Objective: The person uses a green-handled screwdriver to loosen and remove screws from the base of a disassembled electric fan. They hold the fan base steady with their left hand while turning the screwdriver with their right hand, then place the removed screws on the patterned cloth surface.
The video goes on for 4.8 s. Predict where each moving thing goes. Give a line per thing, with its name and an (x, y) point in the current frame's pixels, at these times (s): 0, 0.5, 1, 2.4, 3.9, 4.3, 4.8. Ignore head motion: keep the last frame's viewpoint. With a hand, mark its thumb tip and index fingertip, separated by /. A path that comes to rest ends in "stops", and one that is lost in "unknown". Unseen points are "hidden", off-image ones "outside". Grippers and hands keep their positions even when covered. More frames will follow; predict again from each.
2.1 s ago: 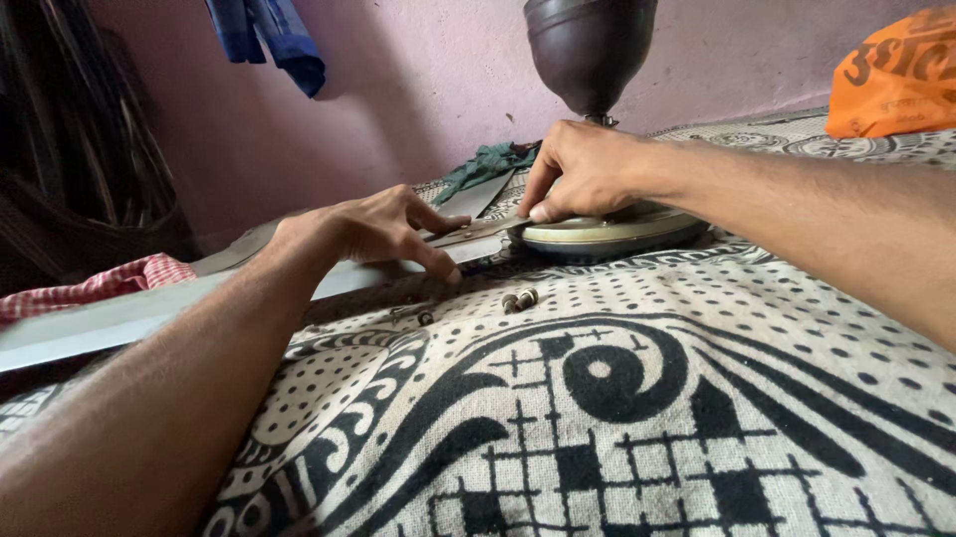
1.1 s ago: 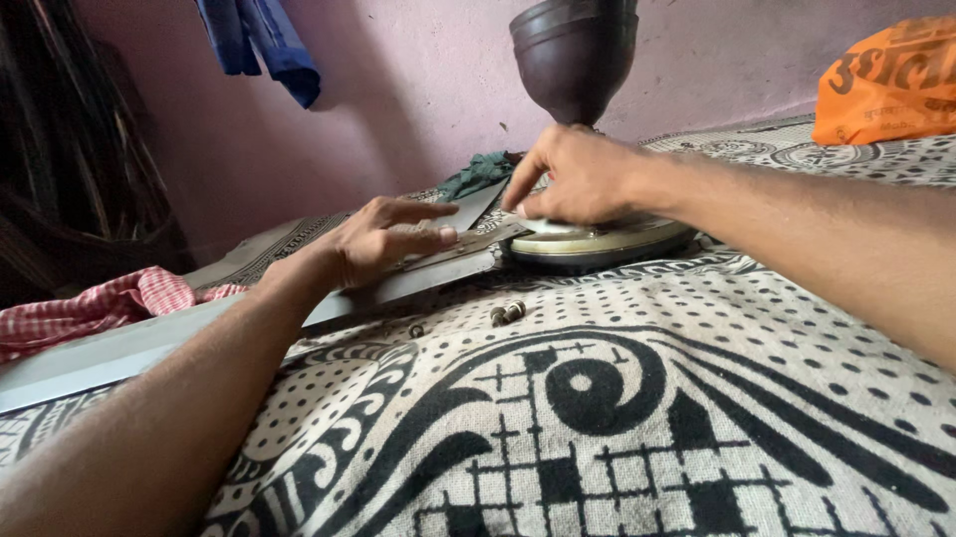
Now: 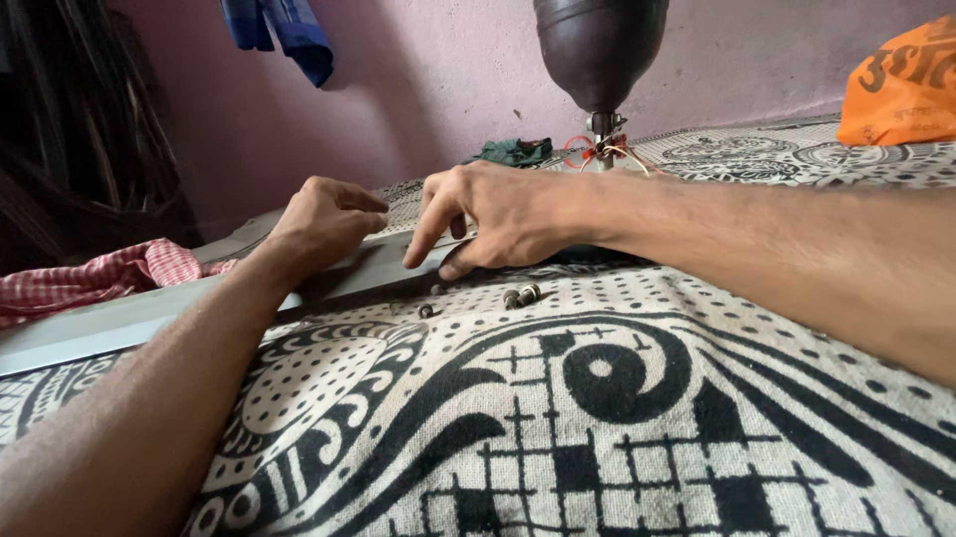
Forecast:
long grey fan blade with metal bracket: (187, 304) (183, 304) (180, 307) (206, 292) (334, 262) (342, 258) (338, 270)
small metal screw with washer: hidden hidden (399, 300) (504, 160) (530, 183) (524, 183) (515, 188)
left hand: (381, 223)/(382, 212) (394, 233)/(387, 222) (391, 234)/(387, 227) (415, 214)/(414, 211) (461, 260)/(469, 207) (466, 259)/(467, 215) (466, 278)/(476, 217)
right hand: (445, 289)/(411, 275) (452, 284)/(396, 296) (425, 301)/(423, 302) (519, 162)/(504, 151) (535, 182)/(529, 173) (531, 180)/(521, 172) (524, 185)/(514, 177)

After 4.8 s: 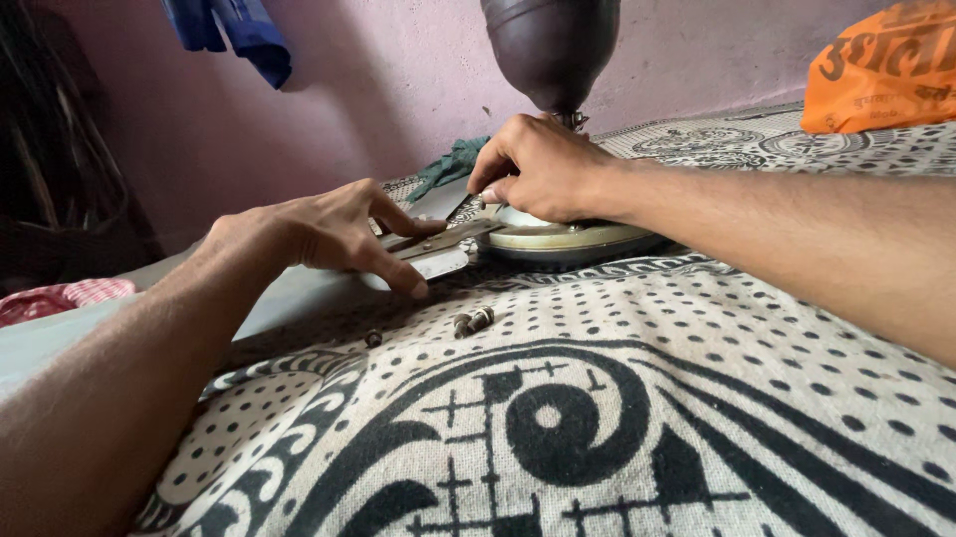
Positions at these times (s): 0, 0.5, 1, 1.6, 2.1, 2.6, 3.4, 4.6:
left hand: (425, 300)/(438, 230) (427, 297)/(434, 234) (427, 299)/(438, 231) (430, 295)/(436, 229) (430, 297)/(439, 232) (430, 299)/(439, 232) (419, 295)/(423, 241) (398, 287)/(408, 228)
right hand: (485, 196)/(474, 188) (484, 201)/(474, 194) (482, 204)/(473, 195) (489, 207)/(475, 202) (481, 216)/(479, 207) (485, 213)/(486, 206) (481, 213)/(481, 201) (482, 200)/(465, 201)

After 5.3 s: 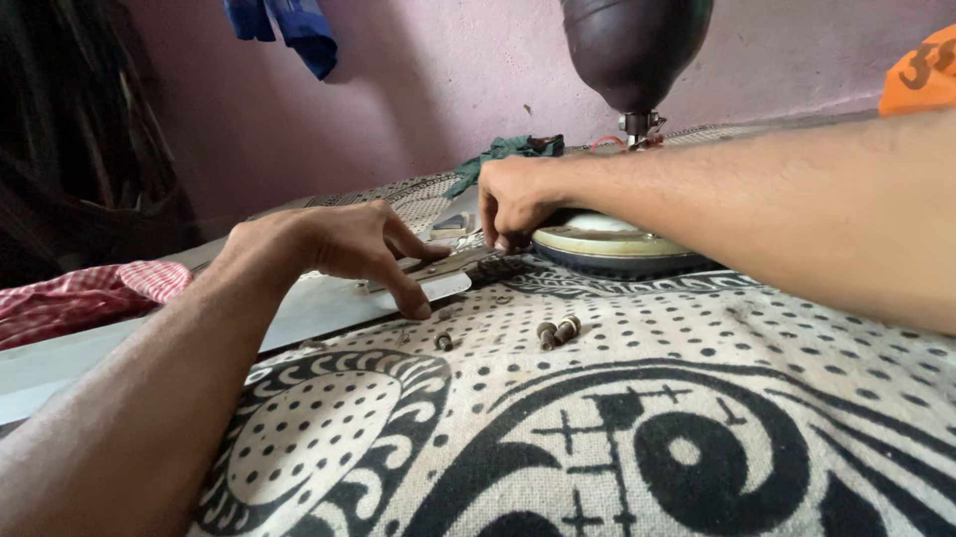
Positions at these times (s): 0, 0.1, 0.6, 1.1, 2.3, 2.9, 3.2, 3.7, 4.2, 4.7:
long grey fan blade with metal bracket: (306, 313) (306, 310) (299, 323) (348, 336) stops
small metal screw with washer: hidden hidden (493, 285) (479, 230) (484, 212) (480, 211) (475, 205) (475, 203) (486, 205) (482, 216)
left hand: (424, 318)/(428, 261) (421, 318)/(428, 261) (416, 323)/(427, 259) (455, 263)/(457, 233) (463, 212)/(467, 220) (461, 206)/(470, 185) (454, 191)/(460, 201) (448, 200)/(456, 201) (443, 232)/(473, 226) (441, 226)/(473, 216)
right hand: (505, 250)/(493, 244) (492, 242)/(492, 229) (510, 292)/(488, 281) (492, 244)/(477, 223) (492, 214)/(492, 203) (488, 221)/(486, 208) (482, 218)/(479, 202) (483, 213)/(481, 200) (490, 212)/(488, 202) (490, 228)/(485, 209)

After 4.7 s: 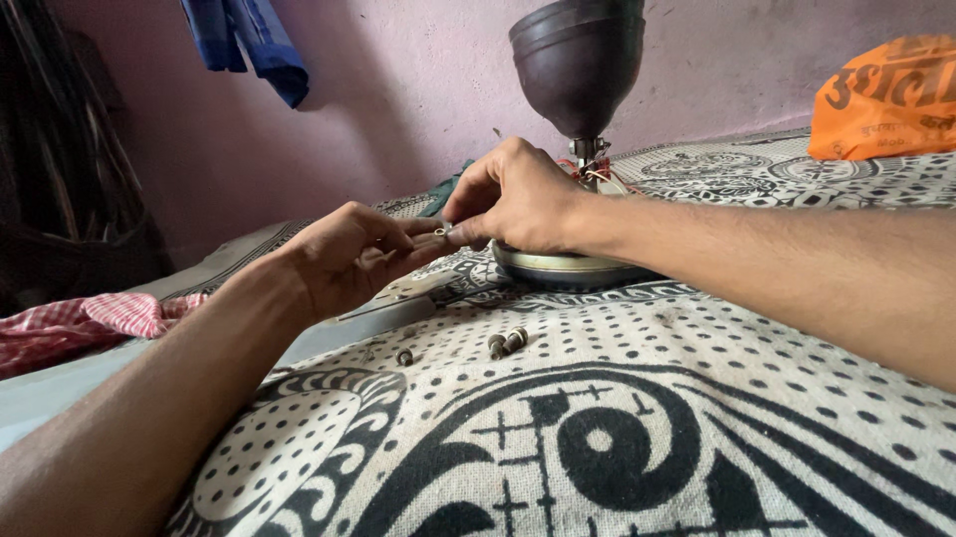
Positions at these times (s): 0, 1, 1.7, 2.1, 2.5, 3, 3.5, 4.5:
long grey fan blade with metal bracket: (317, 342) (317, 342) (317, 342) (317, 342) (280, 344) (296, 311) (331, 313) (347, 303)
small metal screw with washer: (445, 230) (444, 230) (441, 221) (448, 192) (492, 212) (515, 187) (503, 202) (495, 230)
left hand: (407, 241)/(439, 230) (424, 231)/(433, 215) (428, 225)/(438, 223) (427, 238)/(420, 224) (401, 333)/(408, 276) (428, 281)/(436, 241) (432, 304)/(446, 254) (437, 303)/(447, 251)
right hand: (453, 241)/(448, 223) (457, 237)/(451, 218) (437, 230)/(425, 214) (454, 195)/(456, 185) (501, 225)/(489, 206) (524, 200)/(514, 180) (519, 201)/(501, 190) (508, 230)/(488, 224)

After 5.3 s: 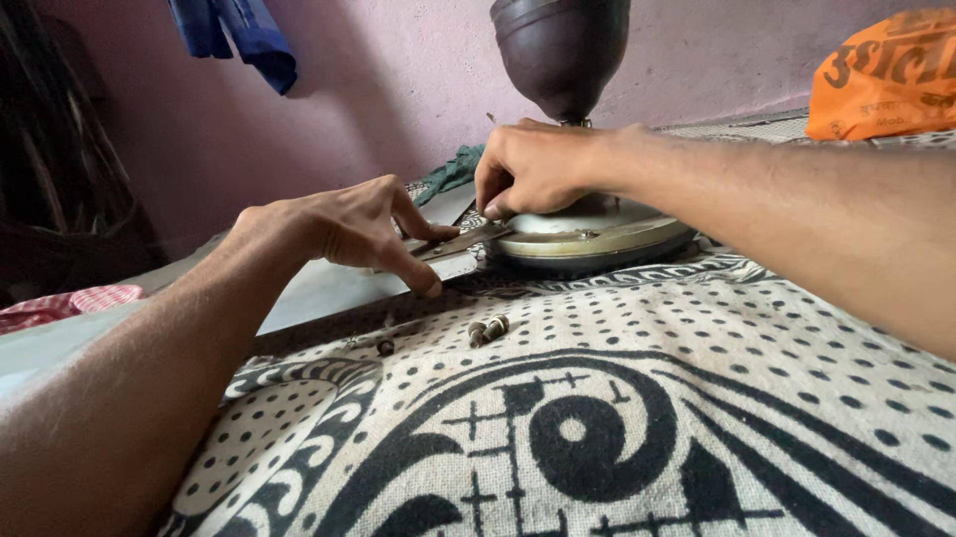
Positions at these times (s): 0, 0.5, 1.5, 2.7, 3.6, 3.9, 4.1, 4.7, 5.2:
long grey fan blade with metal bracket: (311, 295) (310, 293) (310, 294) (309, 293) (307, 299) (307, 296) (305, 301) (297, 306) (298, 311)
right hand: (493, 215)/(487, 210) (485, 223)/(492, 211) (497, 215)/(497, 210) (515, 207)/(510, 214) (499, 213)/(494, 212) (513, 219)/(514, 217) (496, 213)/(493, 213) (495, 225)/(496, 225) (511, 227)/(508, 236)

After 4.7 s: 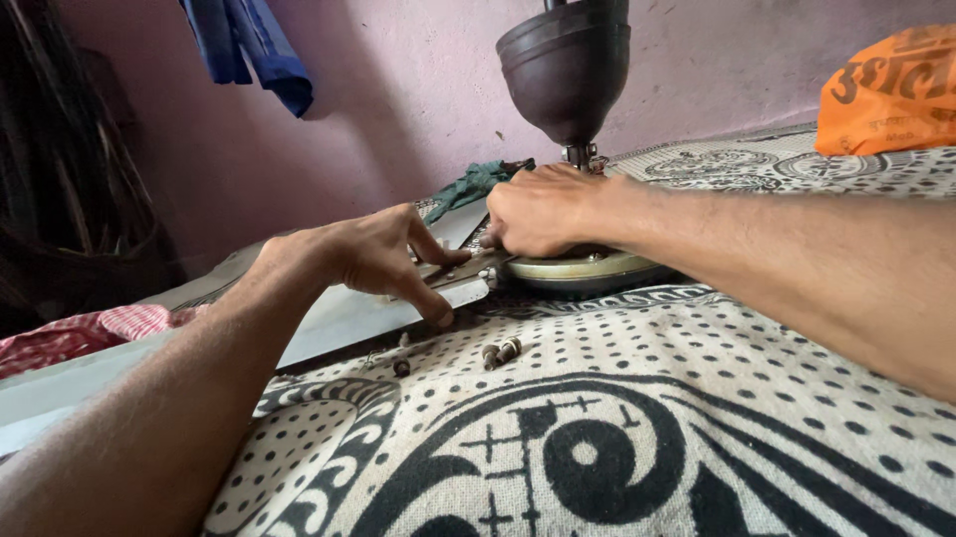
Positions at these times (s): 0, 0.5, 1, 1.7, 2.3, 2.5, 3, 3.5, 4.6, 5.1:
long grey fan blade with metal bracket: (323, 325) (325, 331) (203, 366) (203, 366) (203, 366) (203, 366) (203, 366) (203, 366) (329, 340) (327, 337)
green-handled screwdriver: hidden hidden hidden (722, 244) (722, 244) (722, 244) (734, 238) (717, 125) (511, 137) (500, 141)
left hand: (432, 318)/(441, 272) (444, 323)/(451, 268) (464, 262)/(462, 226) (523, 223)/(519, 188) (570, 210)/(565, 195) (543, 199)/(544, 186) (523, 198)/(515, 194) (507, 203)/(500, 198) (464, 312)/(457, 270) (446, 325)/(458, 254)
right hand: (506, 240)/(506, 240) (521, 242)/(518, 251) (492, 226)/(490, 224) (556, 191)/(559, 175) (699, 192)/(681, 167) (707, 203)/(710, 200) (719, 216)/(749, 207) (703, 76)/(734, 62) (499, 75)/(506, 54) (474, 91)/(504, 62)

